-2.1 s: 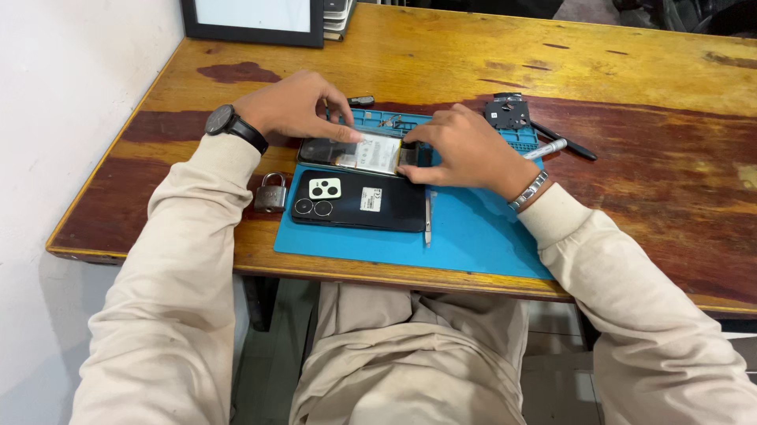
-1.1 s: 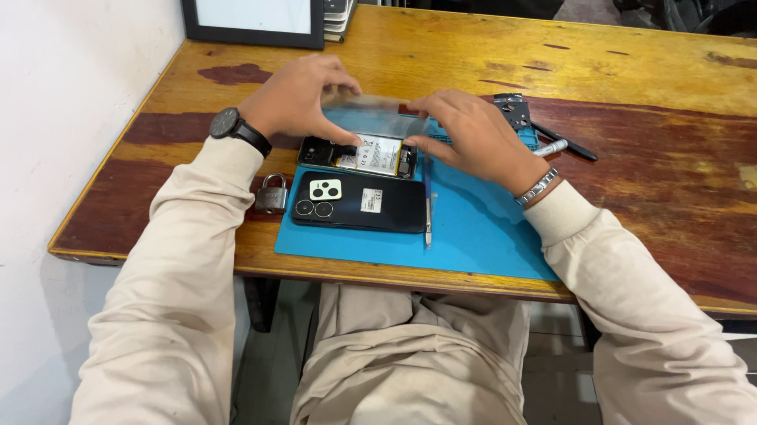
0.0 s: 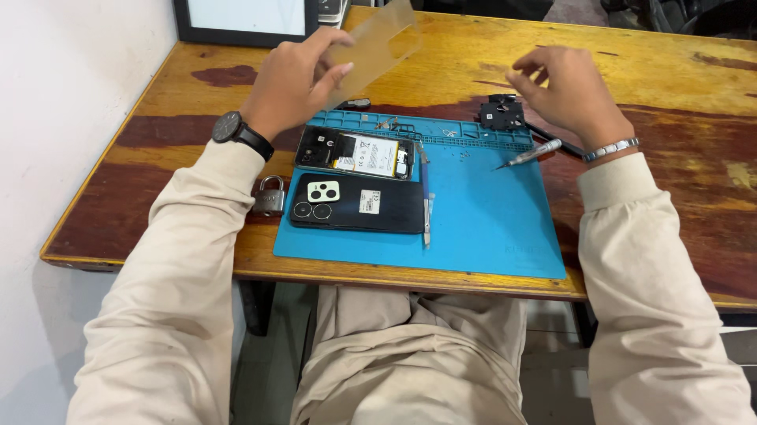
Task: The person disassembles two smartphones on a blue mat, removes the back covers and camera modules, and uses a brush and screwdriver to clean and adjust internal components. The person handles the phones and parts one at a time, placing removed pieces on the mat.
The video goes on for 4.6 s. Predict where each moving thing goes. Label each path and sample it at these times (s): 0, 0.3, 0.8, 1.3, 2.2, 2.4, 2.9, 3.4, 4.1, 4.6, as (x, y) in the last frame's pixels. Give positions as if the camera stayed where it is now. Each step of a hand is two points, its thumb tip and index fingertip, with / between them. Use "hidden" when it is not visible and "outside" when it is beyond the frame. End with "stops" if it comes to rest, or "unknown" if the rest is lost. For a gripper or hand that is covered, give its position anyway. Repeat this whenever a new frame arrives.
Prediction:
clear plastic phone cover: (373, 50) (367, 69) (364, 84) (351, 85) (349, 105) stops
pale square camera lens cover: (323, 191) (323, 191) (323, 191) (323, 191) (323, 191) (323, 191) (324, 189) (302, 144) (317, 165) (318, 164)
black plastic motherboard shield: (502, 113) (502, 113) (498, 105) (480, 122) (486, 132) stops
left hand: (349, 67)/(349, 42) (344, 82)/(344, 60) (335, 97)/(333, 78) (321, 94)/(324, 88) (329, 102)/(323, 85) (311, 178)/(310, 147) (318, 197)/(319, 175) (308, 133)/(310, 132) (316, 176)/(324, 159) (315, 178)/(317, 160)
right hand: (508, 76)/(518, 67) (507, 123)/(524, 100) (508, 94)/(518, 100) (492, 123)/(504, 106) (388, 183)/(395, 143) (390, 178)/(395, 150) (396, 178)/(401, 162) (396, 181)/(399, 159) (395, 179)/(400, 163) (395, 179)/(398, 147)

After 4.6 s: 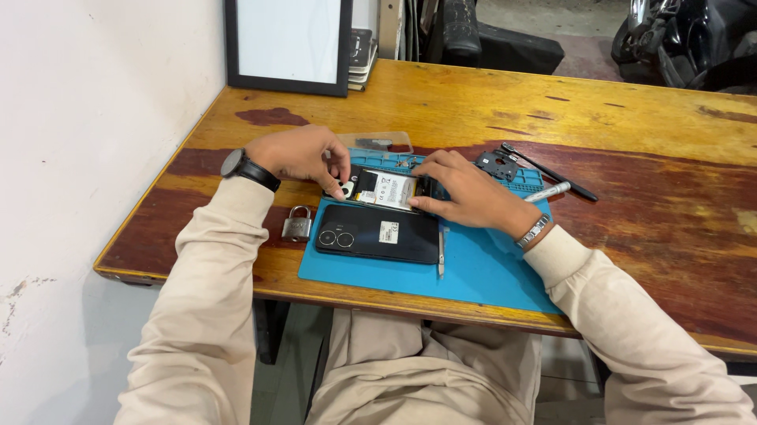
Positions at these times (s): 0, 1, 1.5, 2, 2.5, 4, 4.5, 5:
opened phone with pale green frame: (378, 189) (378, 190) (378, 190) (383, 174) (387, 170) (435, 154) (465, 140) (482, 146)
pale square camera lens cover: (343, 189) (341, 190) (340, 193) (352, 161) (355, 157) (400, 158) (435, 134) (452, 140)
left hand: (338, 201)/(341, 185) (341, 200)/(349, 167) (340, 202)/(346, 165) (358, 154)/(363, 138) (362, 147)/(365, 144) (392, 148)/(393, 119) (367, 161)/(350, 116) (369, 160)/(361, 129)
right hand: (412, 205)/(416, 177) (411, 209)/(418, 175) (414, 189)/(413, 159) (408, 203)/(414, 156) (408, 212)/(414, 152) (447, 196)/(454, 136) (471, 175)/(489, 129) (481, 178)/(502, 145)

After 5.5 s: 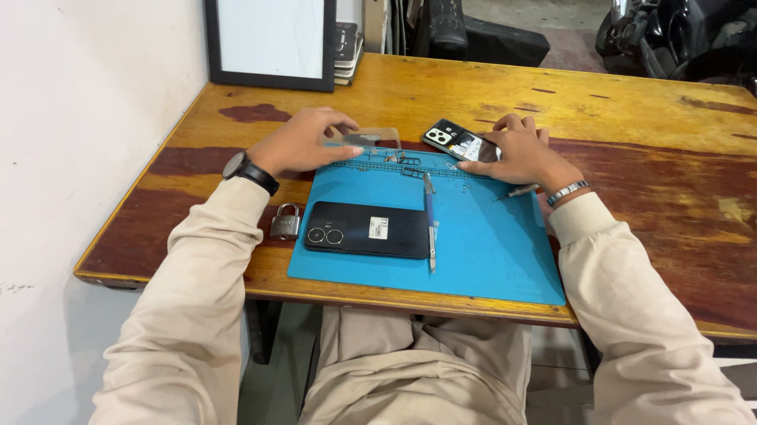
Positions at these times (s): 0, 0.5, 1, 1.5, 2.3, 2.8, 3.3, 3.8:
black phone back cover: (367, 230) (367, 230) (367, 230) (367, 230) (374, 228) (376, 231) (394, 223) (401, 224)
blue-handled craft knife: (431, 223) (430, 239) (460, 221) (571, 175) (577, 159) stops
small clear plastic bag: hidden hidden (433, 238) (433, 238) (433, 238) (427, 240) (449, 203) (509, 113)
left hand: (358, 155)/(353, 130) (371, 172)/(356, 166) (370, 169)/(358, 160) (381, 236)/(395, 186) (392, 255)/(419, 205) (388, 263)/(403, 205) (392, 254)/(417, 201) (403, 253)/(426, 203)
right hand: (462, 172)/(486, 145) (423, 208)/(437, 204) (443, 183)/(461, 181) (575, 149)/(589, 163) (438, 228)/(441, 216) (436, 228)/(435, 225) (464, 196)/(471, 195) (527, 125)/(535, 126)

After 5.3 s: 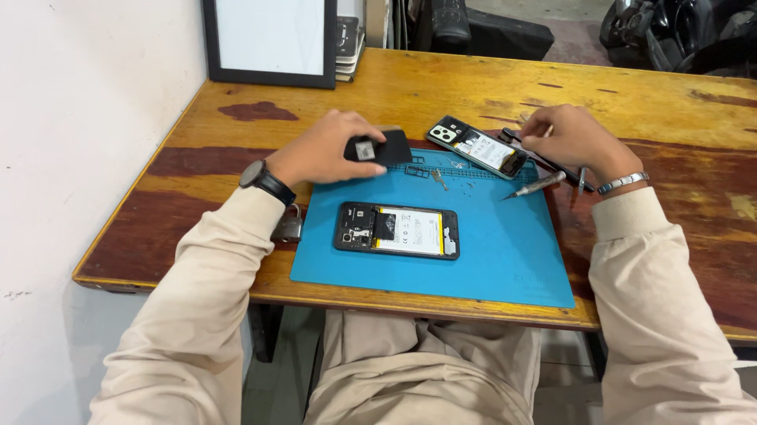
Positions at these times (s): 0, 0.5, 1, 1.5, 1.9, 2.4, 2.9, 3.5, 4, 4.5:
opened phone with pale green frame: (477, 148) (476, 143) (488, 143) (480, 136) (468, 134) (456, 129) (457, 123) (399, 139) (390, 139) (380, 136)
pale square camera lens cover: (442, 133) (447, 133) (453, 132) (446, 131) (429, 121) (418, 116) (410, 103) (350, 102) (353, 100) (348, 95)
black phone back cover: (373, 149) (314, 119) (312, 138) stops
black phone body: (396, 230) (396, 230) (396, 230) (402, 227) (385, 219) stops
black cleaning brush: (546, 162) (546, 162) (546, 162) (546, 162) (546, 162) (546, 162) (546, 162) (521, 128) (518, 99) (432, 177)
black plastic motherboard shield: hidden hidden hidden (484, 169) (484, 169) (453, 182) hidden hidden (431, 162) (431, 162)
left hand: (379, 174)/(380, 141) (325, 135)/(313, 109) (386, 187)/(386, 145) (413, 259)/(418, 204) (418, 220)/(402, 180) (448, 180)/(438, 174) (439, 151)/(426, 98) (357, 80)/(398, 110) (314, 80)/(402, 105) (308, 77)/(393, 94)
right hand: (524, 143)/(525, 134) (481, 172)/(501, 138) (486, 169)/(504, 140) (488, 166)/(497, 130) (479, 168)/(469, 136) (467, 173)/(453, 131) (447, 168)/(442, 135) (495, 134)/(518, 131) (515, 114)/(521, 107) (418, 178)/(428, 176)

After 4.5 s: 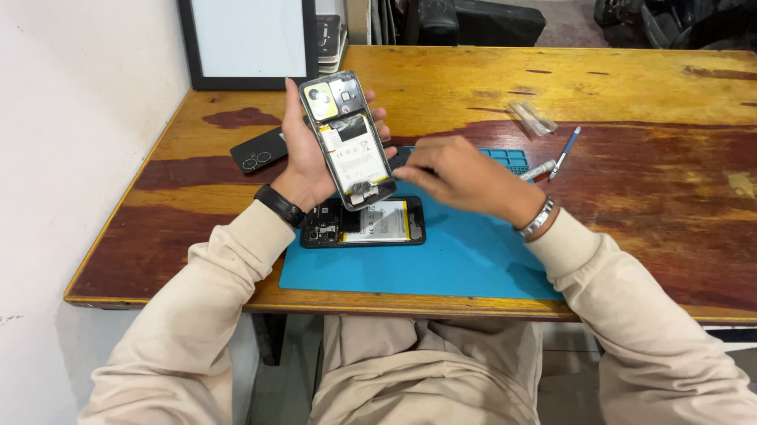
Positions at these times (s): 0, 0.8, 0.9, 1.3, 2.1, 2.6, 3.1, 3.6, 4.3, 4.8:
opened phone with pale green frame: (348, 141) (345, 138) (347, 138) (346, 138) (353, 150) (358, 155) (358, 161) (359, 162) (363, 168) (373, 154)
pale square camera lens cover: (319, 100) (313, 102) (315, 103) (310, 104) (325, 113) (334, 116) (334, 120) (335, 122) (345, 124) (344, 124)
black cleaning brush: (394, 179) (410, 183) (399, 193) (395, 168) (409, 198) (406, 206) (413, 197) (421, 195) (434, 192) (416, 189)
left hand: (282, 85)/(370, 95) (275, 82)/(360, 93) (277, 82)/(362, 94) (278, 84)/(359, 88) (297, 89)/(371, 107) (307, 90)/(381, 114) (310, 95)/(379, 121) (313, 96)/(379, 125) (319, 98)/(389, 131) (327, 88)/(360, 129)
right hand: (399, 178)/(411, 174) (406, 189)/(435, 194) (392, 196)/(418, 199) (399, 167)/(419, 183) (410, 201)/(443, 199) (399, 210)/(443, 200) (417, 198)/(462, 194) (429, 195)/(474, 191) (436, 193)/(477, 182) (423, 205)/(406, 183)

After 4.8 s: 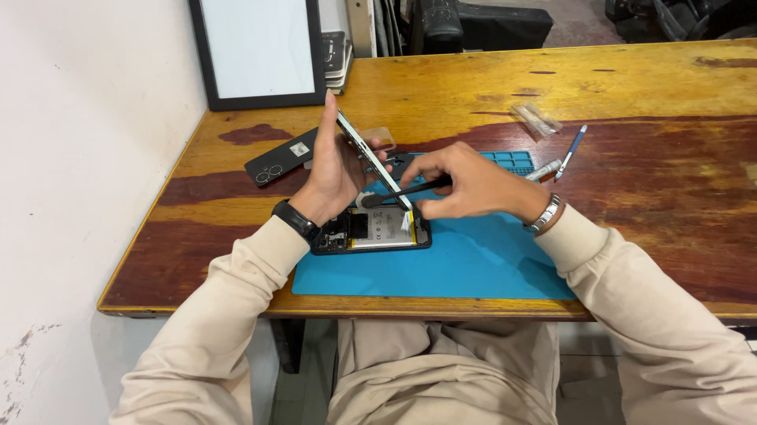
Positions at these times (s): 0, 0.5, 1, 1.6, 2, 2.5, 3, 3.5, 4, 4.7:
opened phone with pale green frame: (371, 159) (364, 169) (365, 173) (399, 189) (364, 173) (361, 173) (359, 172) (364, 175) (362, 192) (365, 194)
pale square camera lens cover: (343, 132) (343, 132) (343, 135) (387, 138) (417, 168) (445, 211) (468, 224) stops
black cleaning brush: (410, 190) (390, 219) (438, 163) (402, 157) (429, 162) (435, 190) (441, 198) (436, 198) (439, 210) (436, 208)
small black speaker module: hidden hidden (458, 187) (446, 197) (446, 197) (446, 197) (446, 197) (446, 197) (446, 197) hidden
left hand: (324, 99)/(358, 136) (316, 106)/(377, 122) (317, 103)/(385, 119) (361, 112)/(419, 139) (322, 98)/(384, 122) (323, 99)/(380, 122) (321, 98)/(379, 120) (357, 112)/(379, 127) (362, 115)/(375, 129) (364, 119)/(378, 128)
right hand: (422, 206)/(404, 186) (406, 221)/(389, 201) (448, 178)/(448, 174) (397, 170)/(386, 113) (428, 185)/(425, 160) (450, 212)/(434, 184) (462, 231)/(460, 213) (442, 195)/(464, 195) (396, 155)/(379, 132) (392, 167)/(380, 132)

